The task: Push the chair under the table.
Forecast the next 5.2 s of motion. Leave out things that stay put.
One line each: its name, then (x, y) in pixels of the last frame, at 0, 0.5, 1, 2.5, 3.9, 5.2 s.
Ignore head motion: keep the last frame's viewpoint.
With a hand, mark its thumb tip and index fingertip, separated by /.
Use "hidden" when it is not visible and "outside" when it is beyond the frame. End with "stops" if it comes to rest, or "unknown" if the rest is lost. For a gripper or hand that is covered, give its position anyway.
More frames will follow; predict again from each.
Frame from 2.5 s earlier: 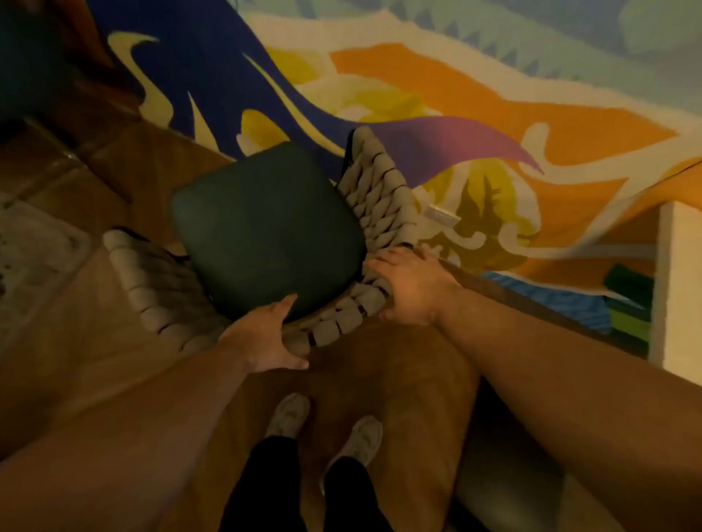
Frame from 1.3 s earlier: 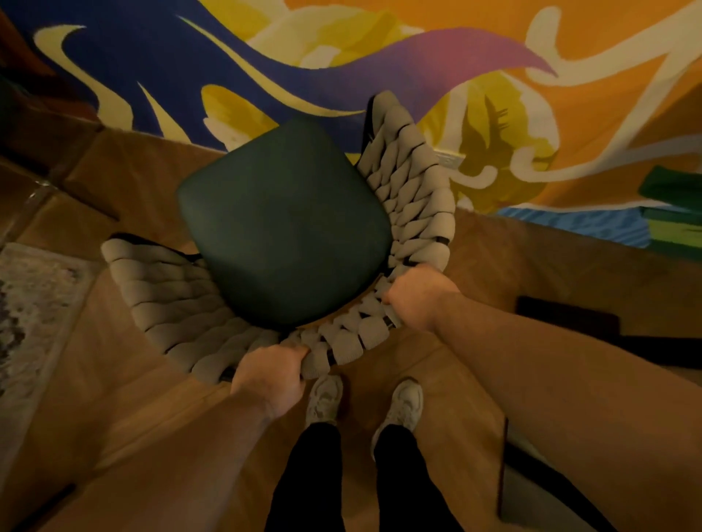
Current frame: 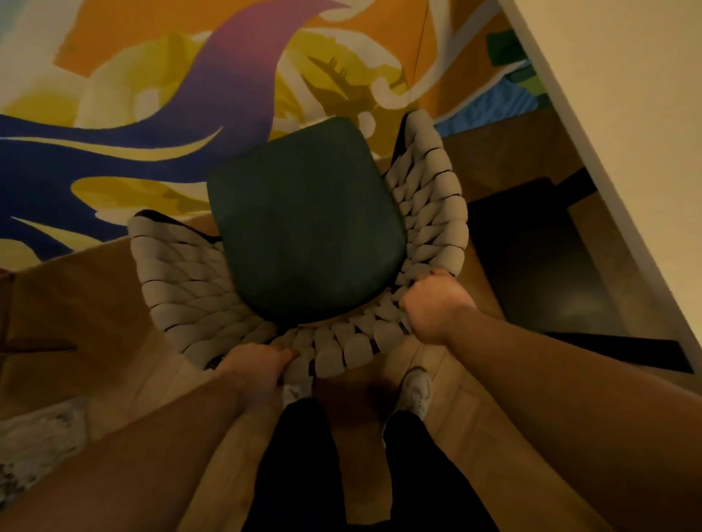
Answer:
woven chair with dark green seat: (307, 236) (330, 227) (358, 238) (350, 170) outside outside
left hand: (292, 383)/(300, 361) (255, 328)/(271, 323) (253, 306)/(273, 303) (263, 169)/(289, 184) (332, 413)/(373, 437) outside
right hand: (413, 314)/(417, 313) (385, 358)/(384, 335) (368, 376)/(372, 360) (295, 288)/(293, 290) outside outside

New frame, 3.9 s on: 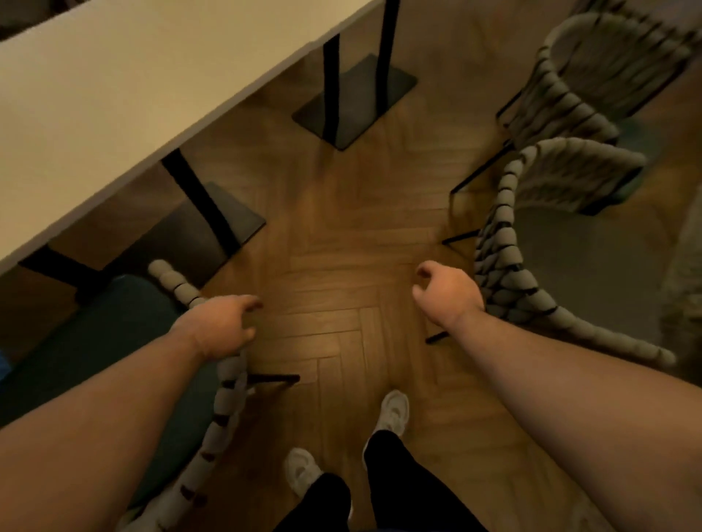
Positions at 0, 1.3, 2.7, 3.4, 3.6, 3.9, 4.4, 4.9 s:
woven chair with olive-grey seat: (570, 258) (600, 225) (514, 237) (409, 205) (400, 194) (400, 187) (386, 192) (344, 207)
left hand: (254, 328)/(261, 297) (493, 226)/(533, 217) (428, 272)/(426, 271) (371, 282)/(367, 279) (377, 270)/(374, 270) (372, 262)/(373, 250) (341, 259)/(338, 255) (353, 289)/(350, 290)
right hand: (412, 283)/(416, 270) (508, 274)/(518, 275) (474, 328)/(471, 325) (442, 293)/(428, 289) (447, 269)/(434, 269) (448, 255)/(440, 253) (439, 256)/(415, 259) (426, 234)/(411, 243)

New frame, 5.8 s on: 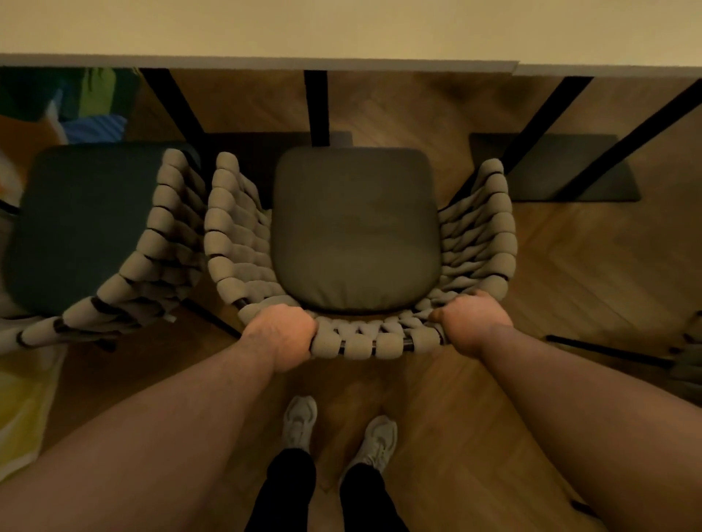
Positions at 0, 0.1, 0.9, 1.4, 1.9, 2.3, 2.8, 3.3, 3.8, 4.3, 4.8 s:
woven chair with olive-grey seat: (356, 241) (354, 242) (353, 238) (380, 216) stops
woven chair with teal-green seat: (689, 356) (689, 356) (689, 356) (689, 356) (689, 356) (689, 356) (689, 356) outside outside outside outside
left hand: (311, 345)/(313, 334) (314, 351)/(315, 340) (310, 357)/(315, 344) (394, 328)/(408, 300) (678, 359)/outside outside outside outside outside outside outside
right hand: (447, 321)/(430, 318) (450, 325)/(435, 322) (446, 331)/(437, 321) (578, 377)/(570, 350) outside outside outside outside outside outside outside

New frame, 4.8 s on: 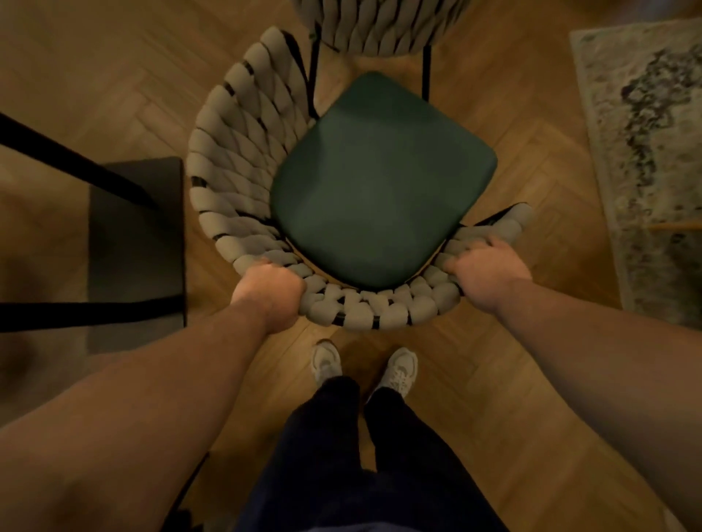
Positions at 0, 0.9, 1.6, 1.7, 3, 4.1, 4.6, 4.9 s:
woven chair with teal-green seat: (367, 192) (362, 196) (288, 241) (285, 246) (260, 324) (243, 344) (241, 350) (243, 356)
left hand: (295, 297)/(294, 298) (266, 302)/(269, 276) (323, 388)/(305, 381) (319, 393)/(304, 378) (351, 469)/(345, 477) (352, 444)/(342, 430) (355, 448)/(343, 426) (356, 453)/(336, 427)
right hand: (463, 275)/(450, 270) (390, 312)/(374, 303) (403, 282)/(396, 284) (396, 280)/(393, 282) (372, 317)/(356, 327) (323, 271)/(317, 290) (326, 278)/(315, 290) (327, 283)/(318, 293)

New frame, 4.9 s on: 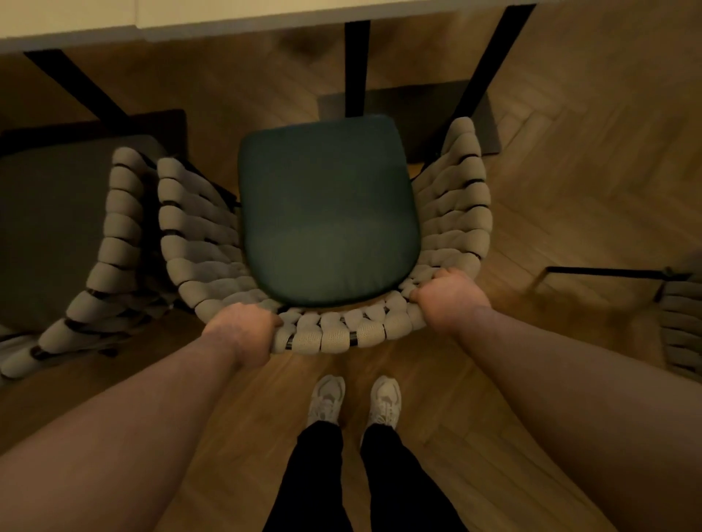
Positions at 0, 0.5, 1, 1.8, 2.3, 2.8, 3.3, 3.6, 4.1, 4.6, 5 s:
woven chair with teal-green seat: (327, 225) (433, 210) stops
woven chair with teal-green seat: (682, 318) (682, 318) (682, 318) (682, 318) outside outside (699, 255) (636, 232) (579, 210) (547, 199) (536, 204)
left hand: (268, 339)/(287, 319) (327, 308)/(340, 281) (586, 294)/(615, 269) outside outside outside (661, 305)/(653, 306) (617, 305)/(606, 307) (594, 294)/(594, 279) (627, 289)/(615, 282) (643, 300)/(631, 293)
right hand: (425, 303)/(412, 295) (494, 316)/(480, 288) outside outside outside outside outside outside/(692, 340) outside/(672, 308) outside/(699, 273) outside

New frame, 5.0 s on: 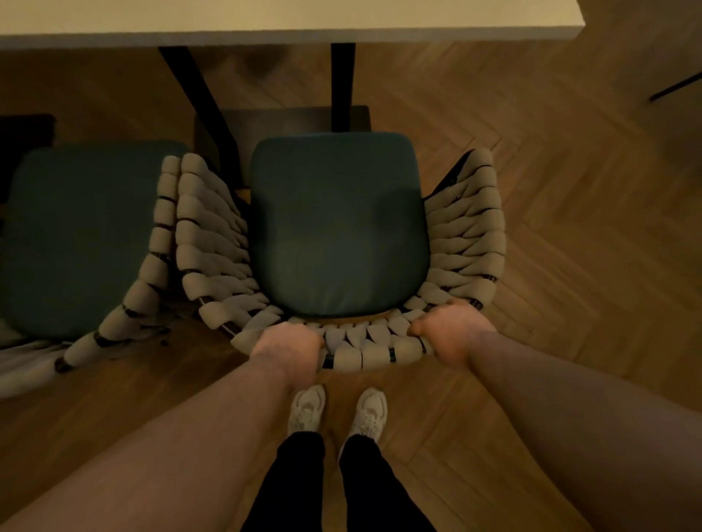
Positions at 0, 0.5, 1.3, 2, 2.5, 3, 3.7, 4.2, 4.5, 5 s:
woven chair with teal-green seat: (340, 241) (336, 239) (347, 206) (347, 206) (347, 206) hidden hidden hidden hidden hidden
left hand: (310, 363)/(318, 352) (317, 372)/(328, 356) (375, 327)/(372, 309) outside outside outside outside outside outside outside
right hand: (432, 335)/(408, 333) (439, 338)/(415, 333) (527, 333)/(511, 313) outside outside outside outside outside outside outside

